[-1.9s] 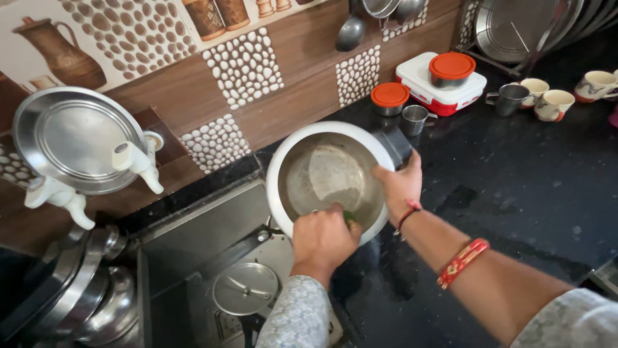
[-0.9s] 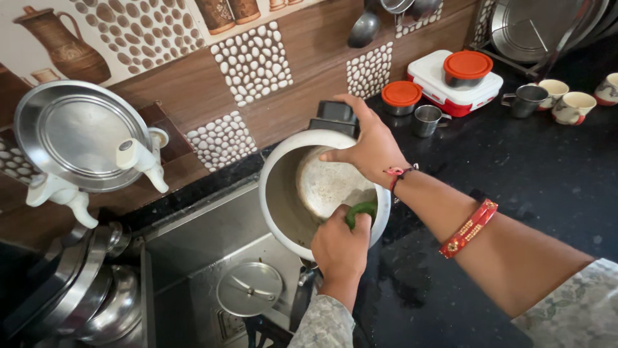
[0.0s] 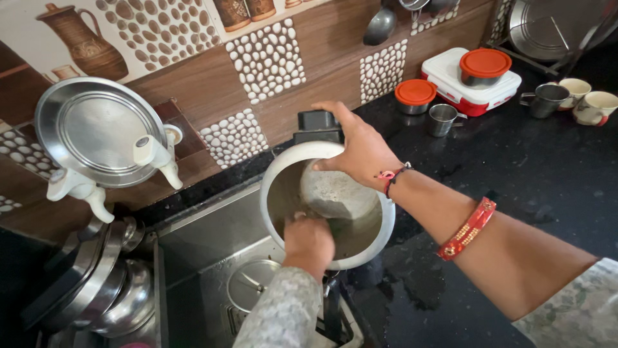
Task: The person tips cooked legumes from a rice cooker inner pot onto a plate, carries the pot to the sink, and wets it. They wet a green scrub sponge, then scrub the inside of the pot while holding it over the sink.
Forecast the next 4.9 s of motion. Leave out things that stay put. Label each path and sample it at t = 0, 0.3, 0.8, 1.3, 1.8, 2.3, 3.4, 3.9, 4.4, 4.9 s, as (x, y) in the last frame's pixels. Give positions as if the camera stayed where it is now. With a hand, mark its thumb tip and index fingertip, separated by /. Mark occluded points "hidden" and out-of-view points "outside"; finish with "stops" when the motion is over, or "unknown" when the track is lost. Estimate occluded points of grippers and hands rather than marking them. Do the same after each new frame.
aluminium cooker pot with black handles: (327, 205) (326, 208) (325, 208) (327, 204) (324, 209) (323, 212) (321, 208) (316, 213) stops
green scrub sponge: (334, 226) (366, 230) (363, 229) (347, 230) (330, 231) (348, 253) (345, 242) (306, 217) (363, 218) (367, 227)
left hand: (324, 228)/(322, 227) (353, 230)/(352, 216) (349, 228)/(352, 216) (331, 225)/(331, 226) (319, 234)/(321, 236) (335, 252)/(353, 248) (376, 261)/(351, 245) (321, 235)/(319, 230) (361, 227)/(359, 218) (362, 213)/(366, 208)
right hand: (318, 170)/(316, 105) (311, 173)/(307, 109) (314, 170)/(307, 108) (324, 164)/(318, 107) (330, 164)/(313, 112) (325, 169)/(308, 115) (320, 167)/(307, 112) (316, 169)/(300, 113) stops

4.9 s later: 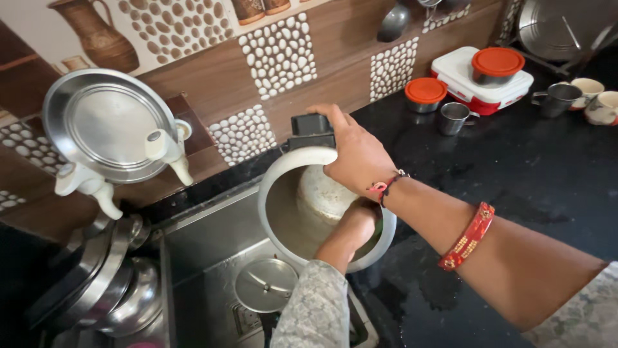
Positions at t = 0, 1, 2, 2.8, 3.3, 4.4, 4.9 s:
aluminium cooker pot with black handles: (327, 210) (315, 213) (320, 207) (323, 209) (326, 213) (321, 214) (316, 211)
green scrub sponge: (376, 226) (367, 235) (366, 239) (349, 244) (350, 253) (334, 229) (289, 197)
left hand: (372, 213)/(375, 208) (369, 222)/(374, 208) (360, 227)/(368, 205) (335, 248)/(344, 241) (340, 256)/(355, 247) (359, 227)/(354, 213) (310, 224)/(307, 208)
right hand: (328, 165)/(313, 109) (315, 171)/(295, 117) (311, 168)/(298, 112) (318, 173)/(295, 124) (322, 172)/(298, 122) (316, 174)/(295, 121) (303, 171)/(280, 121)

